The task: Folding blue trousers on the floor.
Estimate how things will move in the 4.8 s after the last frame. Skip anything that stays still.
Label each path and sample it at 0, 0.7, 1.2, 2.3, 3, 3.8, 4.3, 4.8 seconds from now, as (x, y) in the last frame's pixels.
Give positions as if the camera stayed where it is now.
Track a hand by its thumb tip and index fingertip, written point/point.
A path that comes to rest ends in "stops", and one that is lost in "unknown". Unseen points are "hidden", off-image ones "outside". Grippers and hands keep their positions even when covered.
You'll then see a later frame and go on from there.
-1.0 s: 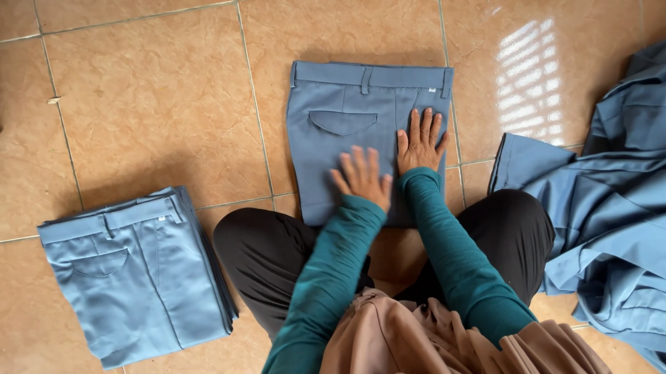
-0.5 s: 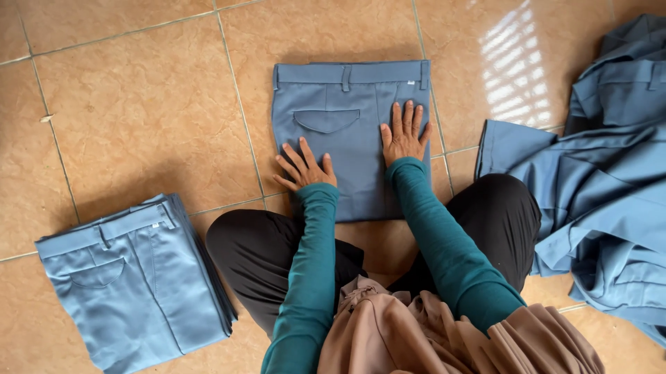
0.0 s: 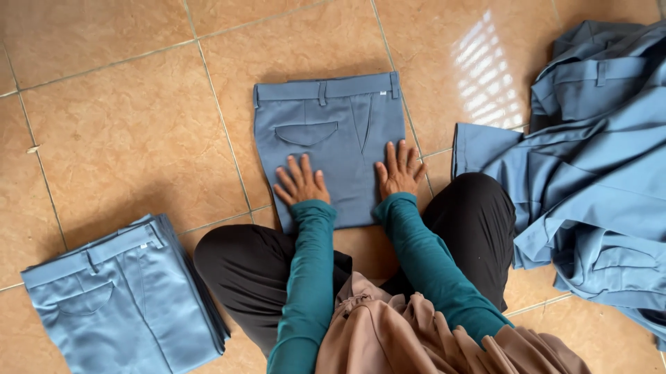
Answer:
folded blue trousers: (333, 152) (333, 152) (333, 152) (344, 151) (218, 161) (149, 310) (121, 337) (121, 337)
left hand: (320, 174)/(304, 157) (311, 138)/(290, 120) (337, 135)/(321, 114) (300, 156)/(289, 164) (163, 154)/(142, 154) (110, 332)/(93, 344) (152, 286)/(124, 287) (165, 284)/(131, 286)
right hand: (378, 163)/(390, 145) (375, 127)/(387, 105) (350, 132)/(354, 109) (390, 135)/(405, 128) (258, 138)/(267, 123) (196, 288)/(207, 268) (153, 276)/(130, 255) (168, 276)/(142, 257)

